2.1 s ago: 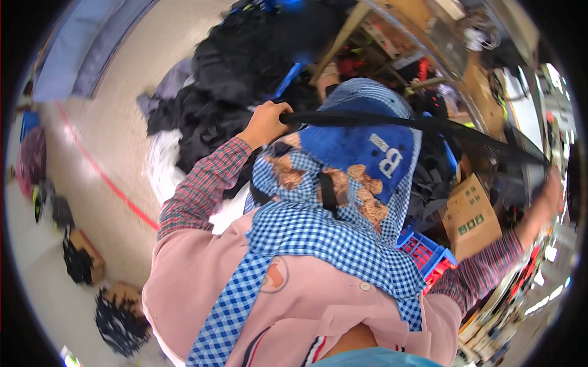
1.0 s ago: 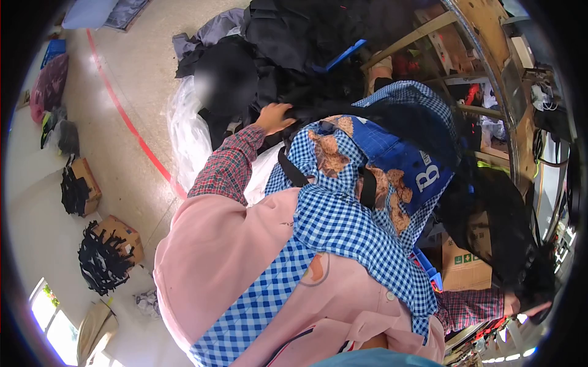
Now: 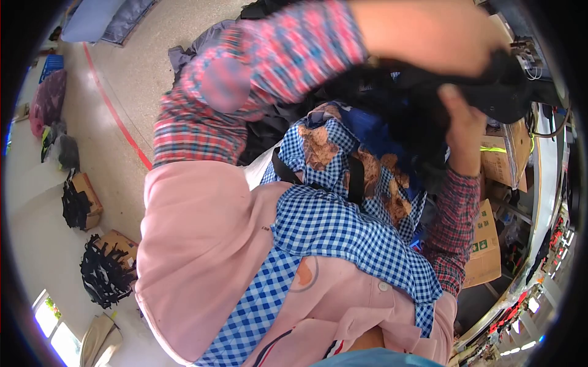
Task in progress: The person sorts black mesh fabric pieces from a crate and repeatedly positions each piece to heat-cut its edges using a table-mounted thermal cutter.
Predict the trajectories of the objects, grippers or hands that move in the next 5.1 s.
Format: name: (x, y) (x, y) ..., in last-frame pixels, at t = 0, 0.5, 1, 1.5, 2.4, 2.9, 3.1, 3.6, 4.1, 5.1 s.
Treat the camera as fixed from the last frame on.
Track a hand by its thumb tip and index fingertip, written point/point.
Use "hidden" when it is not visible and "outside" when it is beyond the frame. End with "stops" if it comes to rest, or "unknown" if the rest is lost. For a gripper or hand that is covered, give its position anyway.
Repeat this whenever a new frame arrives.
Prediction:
black mesh fabric: (441, 101) (471, 155) (442, 120) (389, 118) (473, 155) (448, 117) (435, 102) (399, 66) (316, 38) (506, 173)
left hand: (481, 46)/(485, 38) (319, 118)/(323, 92) (271, 39)/(271, 36) outside (321, 116)/(325, 102) unknown

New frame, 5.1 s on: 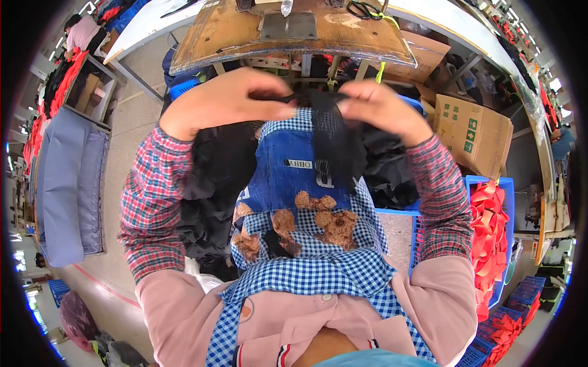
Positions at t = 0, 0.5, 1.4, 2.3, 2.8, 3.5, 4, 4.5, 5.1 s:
black mesh fabric: (326, 124) (282, 64) (270, 62) (279, 50) (278, 52) (278, 49) (277, 49) (273, 49) (227, 124)
left hand: (286, 114)/(286, 106) (221, 46)/(212, 52) (207, 62)/(212, 59) (225, 34)/(224, 35) (223, 38)/(221, 37) (219, 39)/(218, 40) (219, 39)/(219, 40) (212, 41)/(214, 41) (217, 103)/(220, 102)
right hand: (337, 114)/(333, 113) (341, 37)/(352, 46) (326, 31)/(341, 38) (326, 25)/(340, 29) (327, 27)/(335, 30) (324, 21)/(333, 21) (322, 23)/(330, 21) (320, 24)/(331, 25) (436, 45)/(431, 40)

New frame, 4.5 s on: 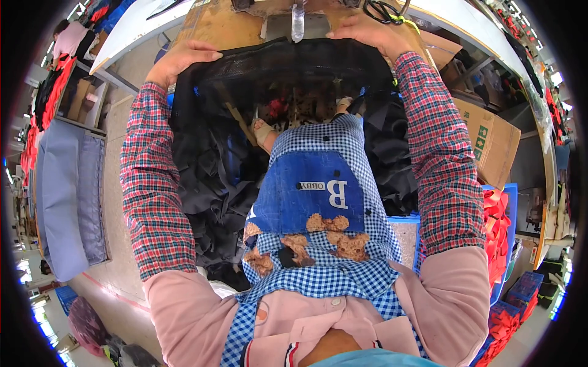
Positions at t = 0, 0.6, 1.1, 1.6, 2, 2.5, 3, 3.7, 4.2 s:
black mesh fabric: (280, 62) (239, 150) (291, 169) (296, 202) (310, 97) (311, 70) (303, 50) (294, 51) (295, 52)
left hand: (216, 55)/(217, 53) (229, 131)/(231, 128) (282, 156)/(278, 152) (344, 153)/(331, 149) (292, 126)/(297, 101) (226, 84)/(268, 68) (254, 53)/(269, 40) (252, 54)/(266, 41) (245, 54)/(266, 44)
right hand: (330, 35)/(339, 34) (448, 61)/(443, 54) (293, 136)/(282, 124) (343, 160)/(335, 140) (439, 123)/(430, 104) (372, 57)/(366, 62) (337, 43)/(346, 44) (337, 43)/(342, 45) (340, 40)/(341, 40)

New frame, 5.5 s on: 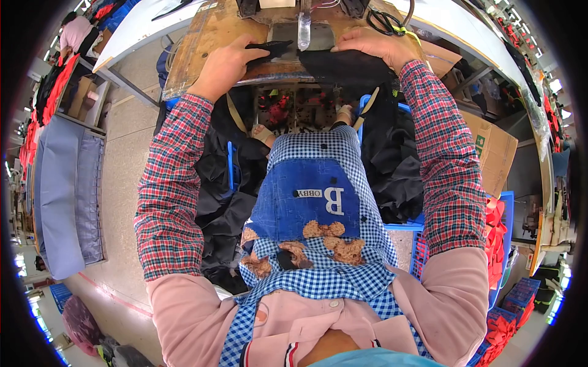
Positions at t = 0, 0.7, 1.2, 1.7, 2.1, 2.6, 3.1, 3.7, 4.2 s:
black mesh fabric: (271, 50) (271, 51) (268, 51) (247, 92) (263, 133) (358, 114) (347, 153) (310, 116) (301, 63)
black fabric offcut: (347, 69) (346, 67) (344, 68) (448, 102) hidden hidden hidden hidden hidden
left hand: (243, 59)/(265, 51) (243, 60)/(265, 51) (241, 60)/(264, 51) (241, 107)/(246, 91) (280, 142)/(283, 135) (320, 193)/(317, 163) (325, 154)/(324, 141) (304, 102)/(302, 93) (267, 48)/(263, 46)
right hand: (335, 48)/(335, 51) (334, 48)/(337, 48) (334, 48)/(339, 49) (444, 70)/(438, 63) (310, 52)/(302, 55) (490, 77)/(455, 81) (370, 165)/(367, 154) (348, 133)/(347, 134) (339, 53)/(347, 53)

